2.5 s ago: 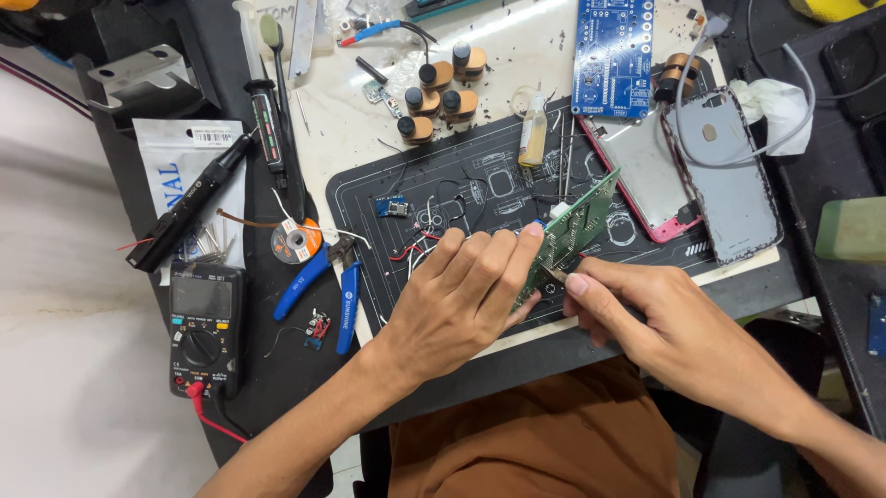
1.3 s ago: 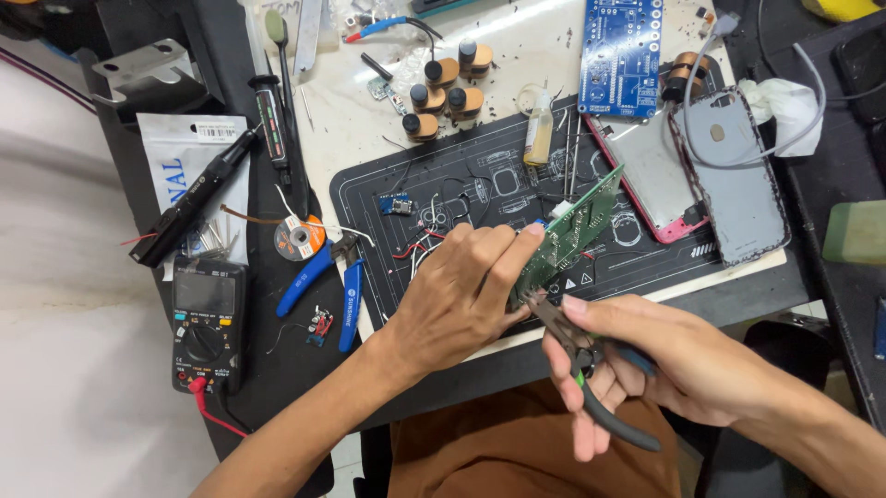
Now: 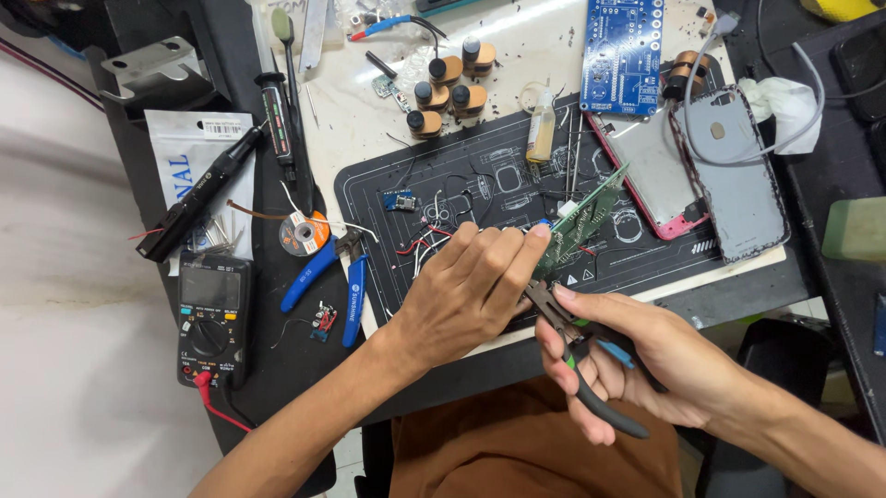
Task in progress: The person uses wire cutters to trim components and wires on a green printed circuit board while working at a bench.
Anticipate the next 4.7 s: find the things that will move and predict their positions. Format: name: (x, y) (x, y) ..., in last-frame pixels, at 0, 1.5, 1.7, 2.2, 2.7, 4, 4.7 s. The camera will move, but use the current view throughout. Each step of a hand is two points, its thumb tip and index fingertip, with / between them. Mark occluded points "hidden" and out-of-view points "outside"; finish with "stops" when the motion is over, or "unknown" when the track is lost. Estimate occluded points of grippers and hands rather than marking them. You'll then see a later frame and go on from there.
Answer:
green circuit board: (576, 228) (555, 218) (548, 217) (540, 237) (549, 248) (567, 252) (580, 245)
wire cutters with black and green handles: (581, 351) (635, 295) (635, 297) (647, 244) (627, 248) (648, 363) (595, 350)
left hand: (536, 288)/(538, 228) (545, 287)/(513, 191) (543, 283)/(505, 185) (507, 295)/(502, 189) (511, 304)/(526, 202) (510, 300)/(543, 228) (533, 298)/(547, 229)
right hand: (578, 289)/(558, 351) (637, 246)/(614, 316) (639, 267)/(616, 304) (631, 263)/(659, 226) (624, 269)/(635, 250) (602, 325)/(642, 380) (586, 289)/(571, 364)

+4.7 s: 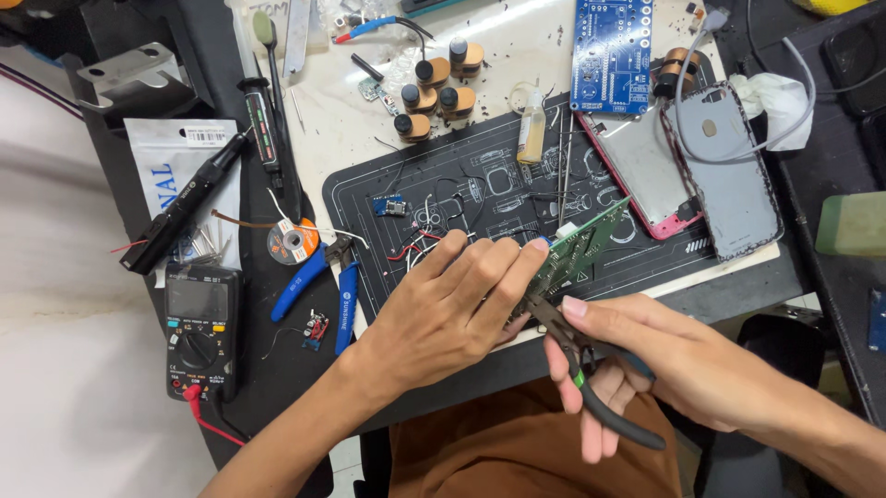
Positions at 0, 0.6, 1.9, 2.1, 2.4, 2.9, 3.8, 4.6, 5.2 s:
green circuit board: (570, 256) (567, 249) (554, 251) (546, 247) (549, 251) (565, 250) (538, 248) (550, 243) (555, 245)
wire cutters with black and green handles: (587, 364) (581, 360) (587, 292) (620, 266) (632, 304) (640, 300) (611, 316) (626, 322) (643, 291)
left hand: (525, 309)/(536, 242) (530, 310)/(531, 238) (530, 309)/(521, 225) (519, 304)/(509, 214) (509, 300)/(518, 225) (505, 291)/(532, 239) (511, 302)/(499, 219) (506, 297)/(511, 228) (501, 294)/(513, 235)
right hand: (577, 301)/(563, 378) (577, 295)/(550, 360) (602, 312)/(610, 315) (632, 277)/(628, 292) (629, 257)/(608, 304) (613, 260)/(607, 307) (616, 263)/(589, 318) (613, 268)/(615, 331) (641, 242)/(615, 301)

